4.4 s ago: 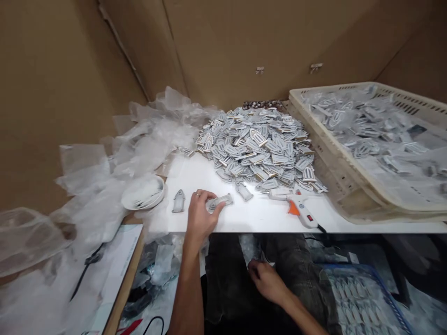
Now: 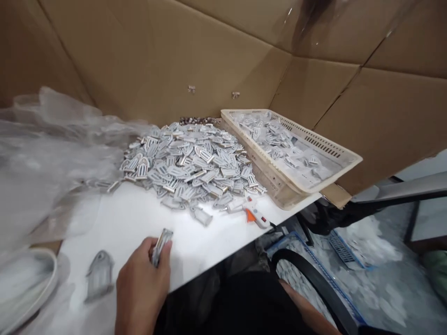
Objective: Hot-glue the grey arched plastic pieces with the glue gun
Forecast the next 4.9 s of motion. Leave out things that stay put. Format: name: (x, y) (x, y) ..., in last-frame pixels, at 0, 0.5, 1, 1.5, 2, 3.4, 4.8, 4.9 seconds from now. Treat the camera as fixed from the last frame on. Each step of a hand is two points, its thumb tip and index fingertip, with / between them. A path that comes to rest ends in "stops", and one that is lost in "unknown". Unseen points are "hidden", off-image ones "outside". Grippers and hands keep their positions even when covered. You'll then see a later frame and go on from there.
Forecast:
grey arched plastic piece: (161, 246) (169, 253) (179, 253) outside outside (174, 234) (187, 239) (187, 239)
white glue gun with orange trigger: (249, 210) (249, 210) (249, 210) (256, 208) (248, 211) (260, 227) stops
left hand: (171, 245)/(165, 256) (176, 253)/(173, 254) (184, 254)/(183, 257) (29, 306)/(18, 298) outside (184, 233)/(177, 230) (199, 238)/(193, 237) (199, 237)/(194, 236)

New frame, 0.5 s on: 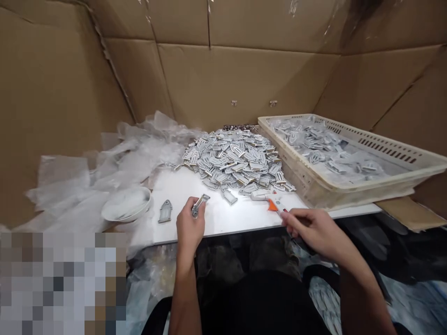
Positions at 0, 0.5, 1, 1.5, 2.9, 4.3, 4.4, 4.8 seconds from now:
grey arched plastic piece: (200, 204) (206, 207) (132, 192) (122, 185) (205, 193) (212, 196) (212, 197) (220, 196)
left hand: (204, 204)/(203, 207) (209, 207)/(209, 212) (141, 200)/(137, 197) (127, 191)/(125, 195) (211, 193)/(207, 193) (219, 196)/(216, 198) (219, 196)/(217, 198) (224, 198)/(224, 202)
right hand: (279, 217)/(287, 233) (271, 201)/(281, 207) (269, 205)/(282, 212) (261, 202)/(273, 202) (261, 234)/(260, 235) (231, 190)/(230, 192) (232, 192)/(233, 194) (234, 193)/(226, 192)

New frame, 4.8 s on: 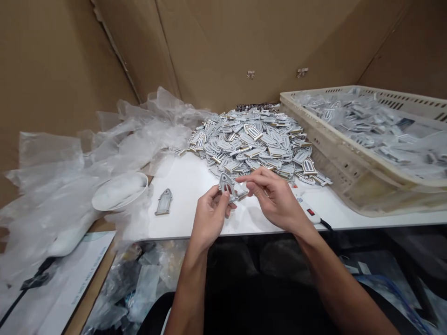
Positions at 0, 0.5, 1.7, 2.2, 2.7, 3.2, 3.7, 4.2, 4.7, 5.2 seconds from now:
grey arched plastic piece: (228, 186) (231, 190) (229, 188) (228, 189) (222, 187) (215, 187) (259, 197) (247, 192) (211, 186) (226, 190)
white glue gun with orange trigger: (300, 201) (300, 201) (300, 201) (293, 190) (286, 190) (300, 180) (283, 186) (281, 192) (299, 189) (308, 184)
left hand: (233, 190)/(233, 194) (230, 194)/(237, 192) (236, 195)/(233, 198) (235, 192)/(232, 193) (231, 190)/(229, 191) (226, 190)/(224, 195) (251, 206)/(263, 187) (249, 200)/(251, 179) (217, 188)/(217, 191) (234, 193)/(230, 198)
right hand: (246, 184)/(237, 182) (236, 187)/(231, 187) (228, 190)/(234, 181) (286, 197)/(305, 199) (284, 194)/(297, 203) (289, 190)/(298, 195) (272, 197)/(277, 191) (270, 201)/(273, 197) (280, 191)/(285, 198) (301, 181)/(288, 200)

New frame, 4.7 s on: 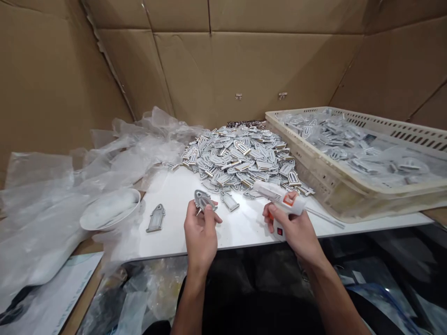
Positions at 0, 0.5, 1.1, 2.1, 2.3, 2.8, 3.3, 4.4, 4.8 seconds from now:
grey arched plastic piece: (205, 201) (219, 204) stops
white glue gun with orange trigger: (285, 201) (292, 196) (289, 202) (269, 217) (270, 217) (268, 216) (263, 221) (265, 223) (267, 219)
left hand: (210, 203)/(210, 206) (226, 207)/(223, 213) (226, 208)/(225, 213) (228, 210)/(228, 215) stops
right hand: (268, 203)/(274, 210) (286, 194)/(276, 212) (282, 202)/(276, 226) (250, 220)/(253, 235) (251, 221)/(254, 235) (250, 221)/(253, 234) (244, 224)/(257, 237) (245, 226)/(260, 242) (246, 223)/(254, 238)

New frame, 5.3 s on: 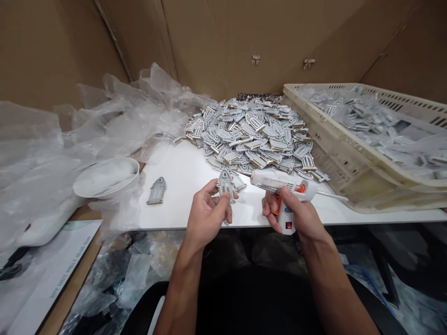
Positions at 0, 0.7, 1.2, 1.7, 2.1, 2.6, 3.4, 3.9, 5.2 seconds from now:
grey arched plastic piece: (226, 185) (222, 188) (232, 189) (234, 191) (220, 179) (231, 190) (238, 202) (239, 199) (224, 189)
white glue gun with orange trigger: (288, 189) (290, 192) (288, 175) (266, 167) (280, 184) (306, 164) (264, 165) (297, 155) hidden
left hand: (233, 190)/(233, 191) (202, 168)/(223, 184) (208, 174)/(242, 182) (232, 187)/(244, 190) (217, 178)/(226, 178) (231, 187)/(234, 179) (241, 198)/(241, 172) (240, 197)/(247, 181) (234, 184)/(231, 191)
right hand: (279, 187)/(271, 213) (276, 194)/(273, 219) (262, 178)/(263, 193) (243, 174)/(247, 169) (261, 193)/(274, 211) (288, 164)/(272, 177) (236, 187)/(245, 185) (258, 171)/(275, 174) unknown

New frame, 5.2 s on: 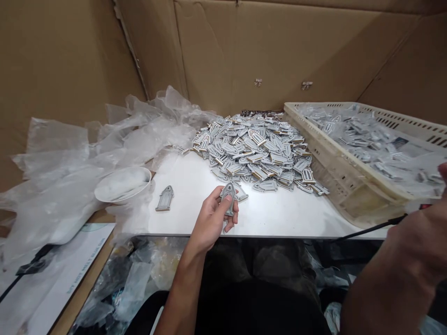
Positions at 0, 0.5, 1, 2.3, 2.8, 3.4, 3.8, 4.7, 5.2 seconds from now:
grey arched plastic piece: (228, 198) (216, 194) (218, 193) (222, 196) (222, 197) (224, 197) (224, 197) stops
left hand: (237, 194)/(234, 200) (219, 183)/(220, 191) (228, 188)/(226, 189) (231, 190)/(227, 201) (229, 188)/(226, 201) (231, 191)/(228, 202) (231, 190)/(228, 202) (228, 194)/(226, 205) (228, 194)/(225, 207)

